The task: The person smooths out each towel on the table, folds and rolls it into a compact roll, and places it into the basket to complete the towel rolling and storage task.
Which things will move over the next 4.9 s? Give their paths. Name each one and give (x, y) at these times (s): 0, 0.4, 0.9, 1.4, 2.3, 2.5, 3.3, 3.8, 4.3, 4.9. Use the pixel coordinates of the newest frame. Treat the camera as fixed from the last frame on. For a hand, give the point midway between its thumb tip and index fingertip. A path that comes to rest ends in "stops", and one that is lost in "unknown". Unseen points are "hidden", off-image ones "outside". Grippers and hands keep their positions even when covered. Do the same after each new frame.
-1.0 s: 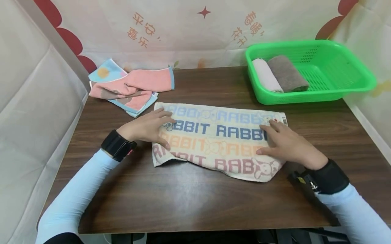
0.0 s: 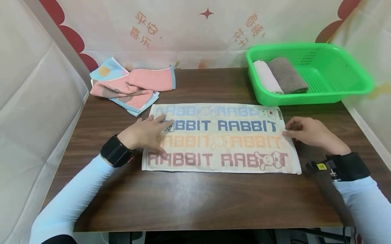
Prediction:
cream towel with RABBIT lettering: (218, 136) (217, 137) (217, 137) (215, 139) (215, 123) (214, 124) (221, 125) (261, 125) (236, 125) (222, 123)
left hand: (177, 137) (172, 111) (166, 113) (161, 110) (154, 133) (157, 134) (165, 129) (193, 131) (198, 131) (185, 121)
right hand: (290, 128) (269, 113) (259, 113) (279, 110) (282, 137) (278, 136) (293, 113) (336, 95) (247, 84) (191, 119)

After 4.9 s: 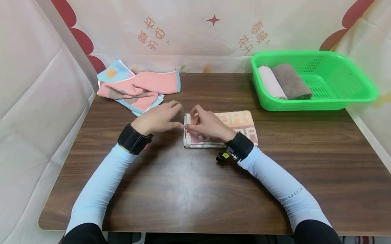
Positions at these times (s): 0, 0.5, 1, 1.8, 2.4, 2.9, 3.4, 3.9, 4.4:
cream towel with RABBIT lettering: (226, 126) (217, 132) (216, 127) (213, 108) (209, 107) stops
left hand: (190, 123) (197, 142) (195, 122) (211, 128) (209, 129) (209, 122) (206, 124) (206, 118) (208, 122)
right hand: (196, 122) (224, 124) (225, 120) (230, 109) (227, 129) (226, 122) (227, 125) (224, 119) (226, 123)

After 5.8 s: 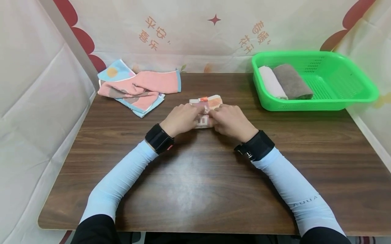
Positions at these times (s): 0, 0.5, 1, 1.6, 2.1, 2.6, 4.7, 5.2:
cream towel with RABBIT lettering: (205, 110) (208, 115) (206, 118) (208, 120) (210, 122) (209, 123) hidden (308, 83)
left hand: (206, 118) (209, 119) (211, 115) (210, 120) (211, 123) (209, 125) (219, 103) (218, 107)

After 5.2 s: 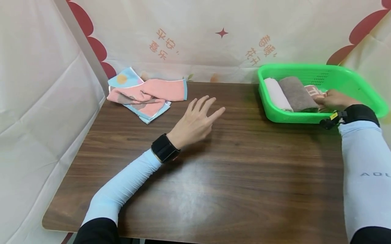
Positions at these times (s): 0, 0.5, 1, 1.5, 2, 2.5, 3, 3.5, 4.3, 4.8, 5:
cream towel with RABBIT lettering: (315, 94) (317, 96) (321, 100) stops
pink and brown bear towel: (147, 95) (147, 95) (147, 95) (147, 95) (147, 95) (147, 95) (155, 92) (187, 106) (204, 126) (216, 139) (217, 144)
left hand: (223, 115) (222, 117) (221, 120) (210, 120) (197, 109) (139, 85) (154, 83) (216, 119) (208, 150) (182, 145) (173, 148)

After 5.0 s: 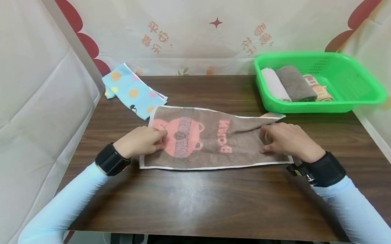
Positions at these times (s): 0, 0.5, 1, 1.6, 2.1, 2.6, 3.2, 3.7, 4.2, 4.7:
pink and brown bear towel: (214, 138) (213, 141) (215, 143) (216, 143) (215, 130) (217, 127) (215, 129) (215, 130) (222, 130) (276, 133)
left hand: (170, 144) (178, 142) (176, 141) (171, 115) (161, 95) (156, 119) (154, 134) (162, 129) (170, 128) (208, 135)
right hand: (267, 146) (265, 143) (271, 141) (269, 120) (288, 103) (291, 124) (283, 144) (284, 124) (300, 123) (364, 110)

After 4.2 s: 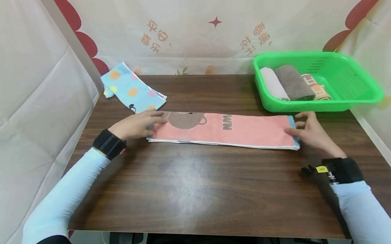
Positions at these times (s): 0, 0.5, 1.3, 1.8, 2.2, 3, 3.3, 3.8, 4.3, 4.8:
pink and brown bear towel: (221, 129) (274, 132) (224, 133) (230, 128) (225, 136) (219, 125) (216, 114) (215, 107) (214, 104) (212, 104)
left hand: (169, 128) (207, 135) (207, 133) (194, 120) (202, 132) (200, 119) (203, 122) (213, 130) (213, 124) (213, 122)
right hand: (299, 122) (361, 109) (223, 105) (200, 127) (208, 131) (224, 129) (220, 110) (222, 116) (227, 127) (228, 120)

